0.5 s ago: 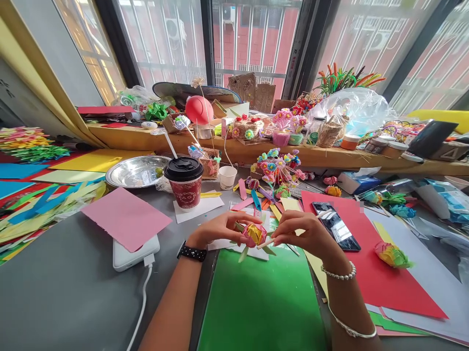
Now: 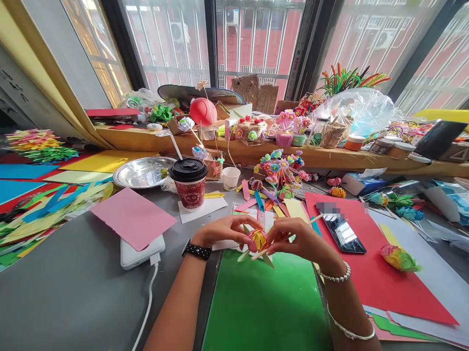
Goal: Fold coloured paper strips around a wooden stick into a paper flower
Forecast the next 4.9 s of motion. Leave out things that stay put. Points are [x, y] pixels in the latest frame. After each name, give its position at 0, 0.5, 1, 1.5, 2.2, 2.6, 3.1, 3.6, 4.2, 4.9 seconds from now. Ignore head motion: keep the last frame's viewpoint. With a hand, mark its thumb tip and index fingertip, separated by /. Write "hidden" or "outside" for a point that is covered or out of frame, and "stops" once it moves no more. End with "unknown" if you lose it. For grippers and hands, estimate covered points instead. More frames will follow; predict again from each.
pink and yellow paper flower with pale green sepals: [256, 241] [257, 217] [259, 214] [259, 217] [260, 215] [260, 216] [262, 217] [264, 208] stops
thin wooden stick: [291, 234] [293, 224] [290, 222] [293, 221] [293, 223] [295, 228] [298, 235] [301, 225] [293, 220] [290, 216]
left hand: [252, 246]/[262, 232] [252, 212]/[256, 208] [260, 223]/[262, 220] [260, 222]/[263, 221] [258, 221]/[260, 221] [257, 218]/[258, 220] [261, 222]/[263, 224] [252, 202]/[251, 193] [254, 204]/[259, 205] [254, 203]/[261, 202]
right hand: [266, 254]/[268, 248] [264, 223]/[266, 225] [264, 220]/[264, 222] [263, 221]/[263, 223] [263, 221]/[262, 222] [263, 218]/[263, 222] [262, 223]/[264, 227] [269, 216]/[269, 218] [265, 217]/[264, 219] [267, 216]/[265, 217]

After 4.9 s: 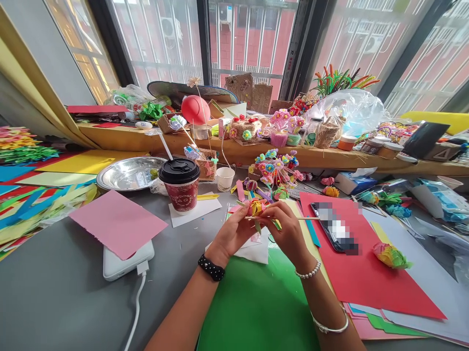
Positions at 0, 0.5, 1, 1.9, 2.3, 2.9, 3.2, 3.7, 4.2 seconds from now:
pink and yellow paper flower with pale green sepals: [256, 209] [255, 207] [257, 210] [258, 211] [258, 210] [259, 210] [258, 209] [259, 220] [259, 220]
left hand: [249, 205]/[257, 204] [249, 204]/[257, 203] [253, 205]/[260, 202] [253, 206]/[260, 204] [253, 206]/[260, 204] [253, 206]/[261, 205] [252, 204]/[260, 203] [253, 207]/[256, 193] [246, 205]/[257, 196]
right hand: [262, 218]/[261, 219] [261, 216]/[267, 214] [261, 220]/[273, 220] [262, 218]/[272, 218] [260, 220]/[271, 217] [261, 216]/[273, 217] [263, 219]/[274, 217] [259, 233]/[260, 205] [258, 233]/[258, 208]

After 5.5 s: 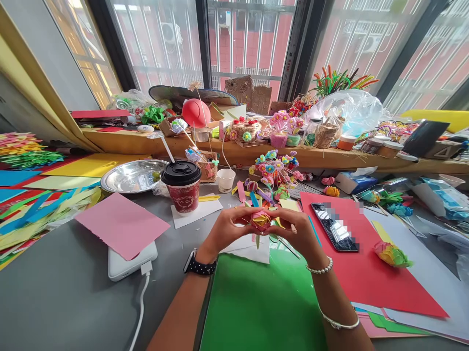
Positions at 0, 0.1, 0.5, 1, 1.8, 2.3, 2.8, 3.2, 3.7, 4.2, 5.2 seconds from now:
pink and yellow paper flower with pale green sepals: [260, 220] [260, 221] [260, 220] [255, 205] [263, 194] [260, 198] [256, 211] [259, 219] [267, 226] [263, 235] [262, 244]
thin wooden stick: [281, 227] [282, 227] [282, 227] [285, 229] [283, 217] [284, 219] [286, 230] [280, 238] [288, 227] [282, 231] [282, 242]
left hand: [261, 232]/[263, 210] [261, 232]/[263, 211] [262, 230]/[262, 209] [254, 214]/[250, 195] [259, 216]/[248, 190] [256, 214]/[261, 205] [251, 208]/[254, 205] [258, 212]/[261, 216] [261, 219]/[263, 215] [261, 222]/[261, 222] [262, 226]/[260, 226]
right hand: [263, 231]/[263, 216] [263, 230]/[264, 217] [263, 227]/[263, 214] [268, 219]/[264, 213] [277, 208]/[276, 211] [274, 208]/[269, 213] [263, 223]/[261, 212] [259, 229]/[253, 223] [267, 217]/[268, 215] [261, 225]/[262, 220] [264, 228]/[268, 223]

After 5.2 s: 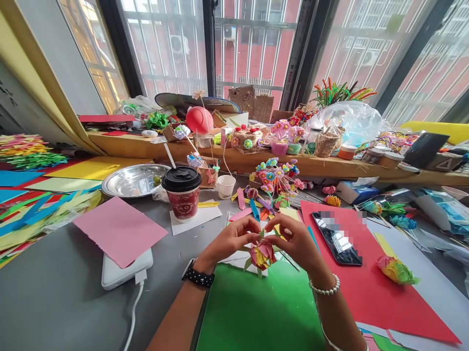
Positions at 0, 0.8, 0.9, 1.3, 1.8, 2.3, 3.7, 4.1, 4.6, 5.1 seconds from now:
pink and yellow paper flower with pale green sepals: [262, 254] [257, 261] [256, 262] [255, 264] [256, 261] [255, 259] [258, 244] [258, 243] [259, 251] [263, 260]
thin wooden stick: [282, 253] [280, 254] [280, 254] [279, 251] [277, 242] [280, 238] [283, 230] [284, 232] [284, 236] [283, 248]
left hand: [261, 236]/[260, 235] [264, 245]/[261, 244] [263, 246]/[261, 244] [261, 248]/[260, 245] [261, 246]/[256, 243] [260, 243]/[257, 238] [255, 233]/[259, 233] [256, 232]/[260, 233] [260, 238]/[261, 237] [263, 243]/[261, 239]
right hand: [264, 238]/[268, 233] [265, 245]/[266, 246] [265, 245]/[266, 247] [263, 246]/[265, 247] [259, 244]/[263, 245] [261, 240]/[262, 243] [264, 235]/[265, 230] [266, 234]/[268, 232] [264, 241]/[267, 238] [266, 243]/[270, 241]

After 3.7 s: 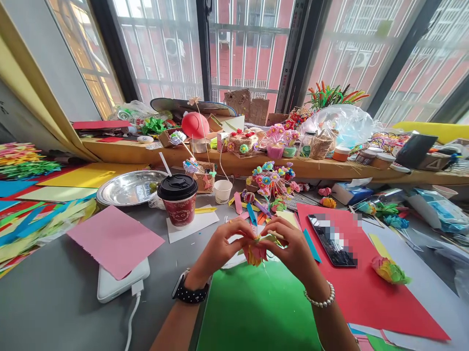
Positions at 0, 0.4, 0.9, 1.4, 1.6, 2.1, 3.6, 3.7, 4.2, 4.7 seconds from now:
pink and yellow paper flower with pale green sepals: [254, 252] [255, 251] [255, 259] [259, 268] [259, 265] [256, 257] stops
thin wooden stick: [278, 237] [279, 239] [280, 243] [279, 255] [281, 259] [280, 242] stops
left hand: [251, 240]/[255, 240] [253, 240]/[256, 240] [256, 245]/[257, 244] [260, 250]/[257, 246] [260, 250]/[257, 245] [258, 243]/[256, 239] [253, 237]/[252, 237] [254, 239]/[254, 237] stops
right hand: [260, 242]/[261, 237] [262, 241]/[264, 239] [260, 249]/[263, 245] [262, 251]/[266, 248] [262, 250]/[265, 247] [261, 243]/[263, 243] [260, 237]/[259, 236] [260, 238]/[259, 237] [258, 240]/[256, 234] [259, 240]/[257, 240]

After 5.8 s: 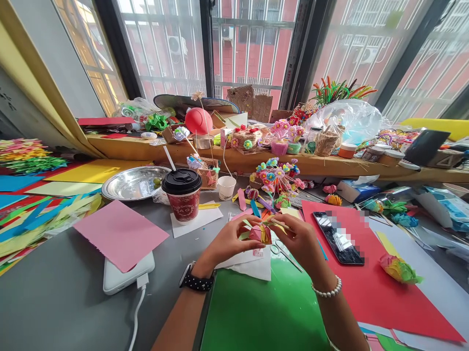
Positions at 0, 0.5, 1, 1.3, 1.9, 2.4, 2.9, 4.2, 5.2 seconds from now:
pink and yellow paper flower with pale green sepals: [259, 233] [259, 232] [260, 234] [257, 231] [256, 223] [254, 222] [258, 236] [254, 225] [257, 226]
thin wooden stick: [284, 226] [283, 232] [282, 231] [282, 237] [285, 233] [277, 240] [289, 225] [297, 240] [292, 234]
left hand: [265, 246]/[265, 225] [267, 245]/[263, 225] [268, 245]/[265, 225] [263, 240]/[261, 223] [262, 233]/[257, 215] [261, 232]/[254, 214] [259, 238]/[257, 221] [259, 238]/[260, 212] [254, 233]/[256, 224]
right hand: [273, 227]/[267, 223] [274, 229]/[266, 228] [270, 231]/[262, 227] [272, 237]/[260, 223] [274, 232]/[262, 213] [274, 234]/[259, 215] [276, 227]/[272, 209] [271, 235]/[268, 231] [259, 232]/[259, 234]

